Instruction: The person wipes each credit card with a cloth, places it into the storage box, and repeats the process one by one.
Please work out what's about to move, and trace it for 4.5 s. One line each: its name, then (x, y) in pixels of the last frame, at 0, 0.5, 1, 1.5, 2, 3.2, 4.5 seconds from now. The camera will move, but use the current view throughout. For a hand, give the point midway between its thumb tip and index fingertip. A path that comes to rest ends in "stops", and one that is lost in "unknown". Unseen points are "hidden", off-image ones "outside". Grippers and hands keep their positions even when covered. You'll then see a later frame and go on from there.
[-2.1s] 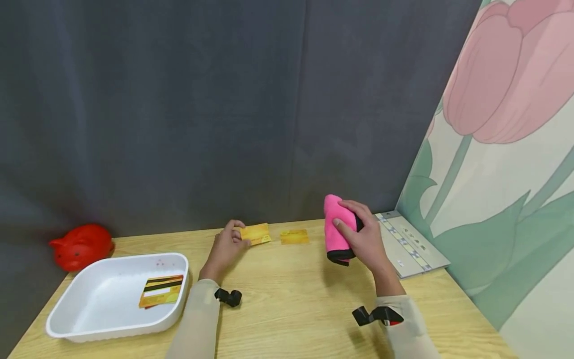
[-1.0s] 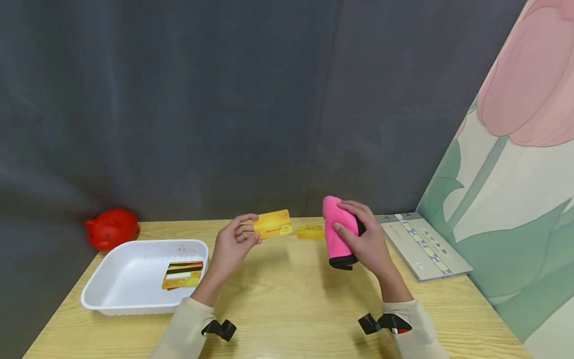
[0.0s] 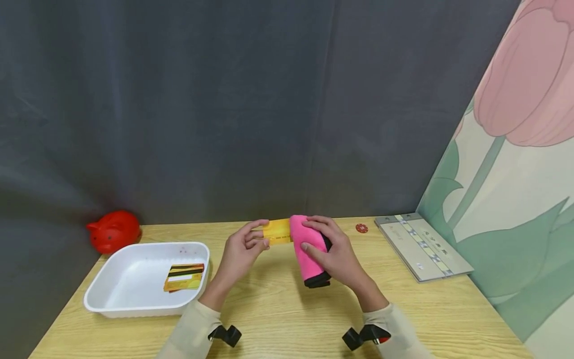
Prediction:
pink cloth with black trim: (309, 250) (298, 260) (297, 261) (318, 247) (323, 244) (330, 240) (332, 239)
yellow credit card: (279, 231) (273, 235) (272, 237) (284, 234) (280, 234) (278, 227) (268, 223)
left hand: (275, 232) (278, 234) (282, 236) (278, 234) (274, 234) (268, 229) (261, 227)
right hand: (308, 236) (294, 246) (294, 247) (317, 232) (324, 228) (330, 225) (333, 223)

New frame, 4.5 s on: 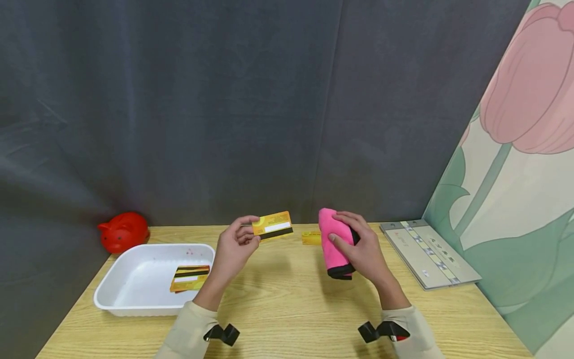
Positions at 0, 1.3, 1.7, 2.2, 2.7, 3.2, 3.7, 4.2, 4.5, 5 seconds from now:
pink cloth with black trim: (336, 243) (320, 251) (310, 258) (303, 265) (319, 251) (339, 241) (342, 240) stops
yellow credit card: (273, 225) (286, 235) (284, 237) (279, 240) (290, 239) (281, 225) (240, 221) (196, 239) (178, 248) (183, 266)
left hand: (266, 230) (280, 236) (286, 238) (288, 240) (289, 239) (273, 227) (231, 223) (184, 237) (166, 244) (177, 258)
right hand: (338, 227) (320, 237) (309, 243) (299, 251) (319, 236) (342, 225) (345, 224) stops

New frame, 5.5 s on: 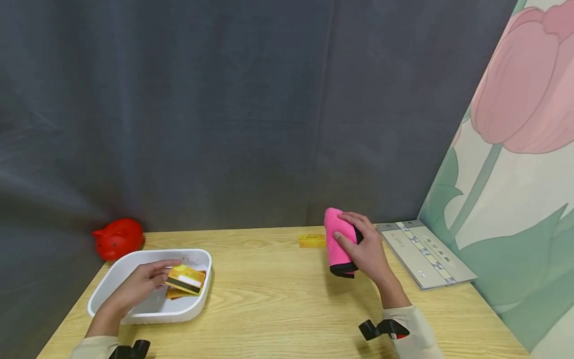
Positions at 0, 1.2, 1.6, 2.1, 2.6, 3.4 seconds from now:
pink cloth with black trim: (340, 242) (340, 242) (340, 242) (340, 243) (354, 236) (364, 233)
left hand: (182, 270) (179, 265) (176, 265) (177, 266) (208, 247) (299, 242)
right hand: (343, 226) (343, 225) (342, 226) (342, 226) (357, 219) (370, 215)

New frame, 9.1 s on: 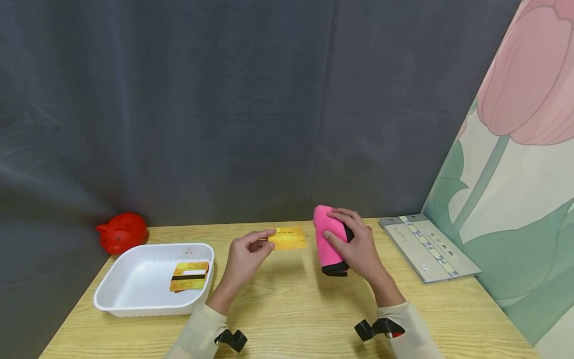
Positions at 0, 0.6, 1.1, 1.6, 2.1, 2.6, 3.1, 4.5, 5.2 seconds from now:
pink cloth with black trim: (331, 240) (337, 237) (337, 237) (337, 238) (337, 239) (327, 243) (314, 253) (327, 245) (331, 241)
yellow credit card: (288, 238) (281, 232) (279, 233) (275, 232) (275, 228) (280, 230) (284, 236) (291, 239) (282, 233)
left hand: (281, 238) (274, 235) (271, 233) (267, 228) (268, 230) (272, 233) (281, 238) (285, 238) (271, 231)
right hand: (332, 226) (338, 222) (339, 222) (339, 222) (338, 223) (328, 228) (311, 239) (327, 230) (331, 227)

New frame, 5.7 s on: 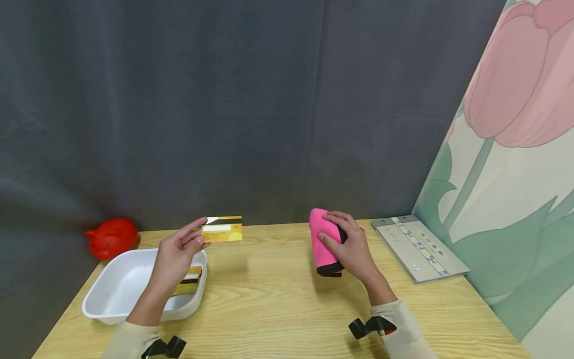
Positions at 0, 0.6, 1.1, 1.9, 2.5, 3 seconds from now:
yellow credit card: (222, 229) (183, 252) (180, 263) (184, 269) stops
left hand: (213, 229) (170, 249) (170, 258) (177, 262) (176, 265) (175, 266)

